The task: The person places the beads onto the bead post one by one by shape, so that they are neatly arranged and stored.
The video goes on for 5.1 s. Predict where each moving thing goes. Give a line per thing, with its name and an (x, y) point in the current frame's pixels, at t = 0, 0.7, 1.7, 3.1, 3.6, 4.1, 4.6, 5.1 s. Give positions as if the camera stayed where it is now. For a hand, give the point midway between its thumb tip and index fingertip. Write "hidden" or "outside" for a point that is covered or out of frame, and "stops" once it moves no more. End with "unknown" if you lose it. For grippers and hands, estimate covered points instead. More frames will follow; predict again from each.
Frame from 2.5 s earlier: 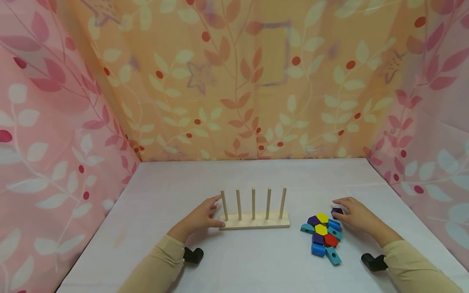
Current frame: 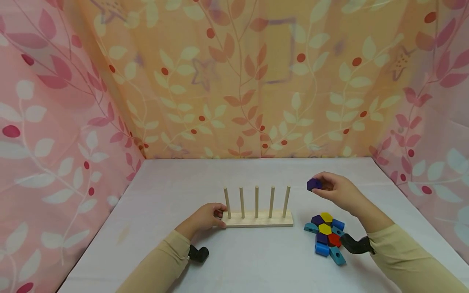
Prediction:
purple pentagon bead: (314, 185) (275, 176) (230, 181) (226, 196) (228, 204) (229, 212) (229, 216) (229, 216)
right hand: (312, 188) (272, 179) (226, 183) (228, 193) (227, 204) (230, 213) (232, 212) (235, 212)

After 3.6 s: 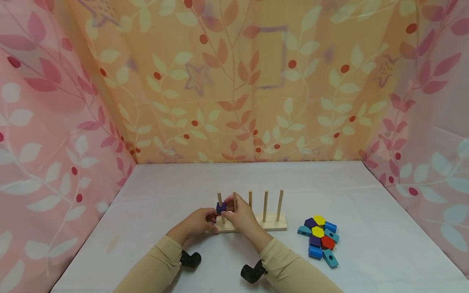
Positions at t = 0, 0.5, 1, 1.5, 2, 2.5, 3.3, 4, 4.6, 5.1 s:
purple pentagon bead: (221, 208) (222, 216) (223, 220) stops
right hand: (221, 208) (224, 217) (225, 216) (228, 215) (247, 217) (285, 215) (308, 222) stops

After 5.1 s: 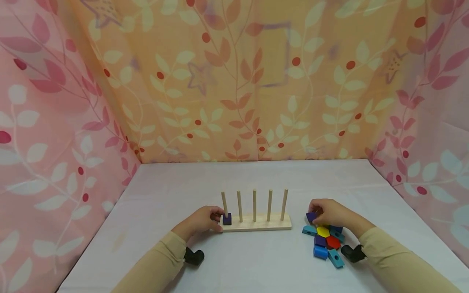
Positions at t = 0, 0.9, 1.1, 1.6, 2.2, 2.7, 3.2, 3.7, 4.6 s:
purple pentagon bead: (311, 217) (314, 219) (313, 218) (314, 202) (296, 175) (265, 178) (234, 185) (224, 188) (222, 194)
right hand: (312, 220) (312, 221) (312, 220) (311, 205) (295, 177) (262, 179) (231, 186) (220, 189) (225, 190)

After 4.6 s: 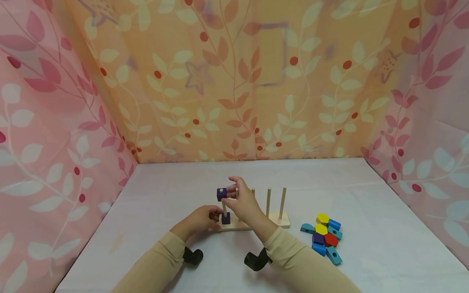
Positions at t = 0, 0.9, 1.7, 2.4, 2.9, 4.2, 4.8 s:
purple pentagon bead: (221, 194) (225, 211) stops
right hand: (224, 190) (226, 212) (228, 212) (239, 211) (267, 213) (319, 240) (315, 244)

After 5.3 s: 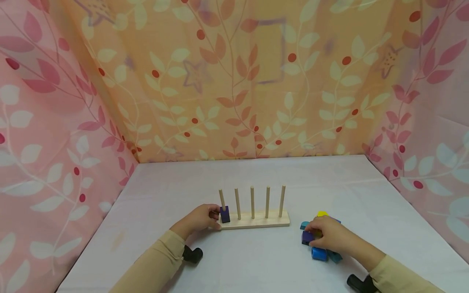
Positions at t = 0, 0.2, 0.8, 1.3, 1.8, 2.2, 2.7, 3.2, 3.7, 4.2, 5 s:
purple pentagon bead: (308, 238) (306, 239) (307, 222) (300, 240) (314, 262) (306, 245) (281, 242) (258, 225) (232, 201) (217, 188) (221, 185)
blue cylinder bead: (319, 255) (320, 258) (263, 236) stops
right hand: (306, 242) (305, 243) (304, 223) (299, 239) (314, 262) (306, 245) (280, 244) (257, 227) (231, 205) (217, 190) (220, 188)

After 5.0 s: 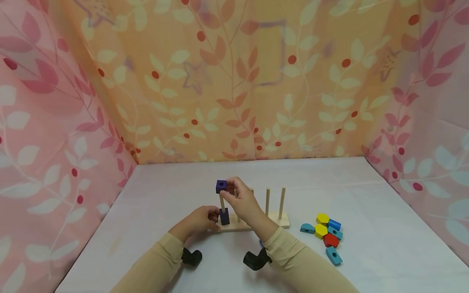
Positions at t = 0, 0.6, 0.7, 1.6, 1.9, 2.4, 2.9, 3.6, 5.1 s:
purple pentagon bead: (221, 186) (219, 190) (220, 191) (223, 207) stops
blue cylinder bead: (265, 239) (265, 239) (265, 239) (265, 239) (265, 239) (265, 239) (265, 239) (265, 239) (268, 251)
right hand: (220, 190) (220, 191) (221, 190) (223, 209) (224, 211) (224, 211) (228, 207) (248, 219) (265, 254)

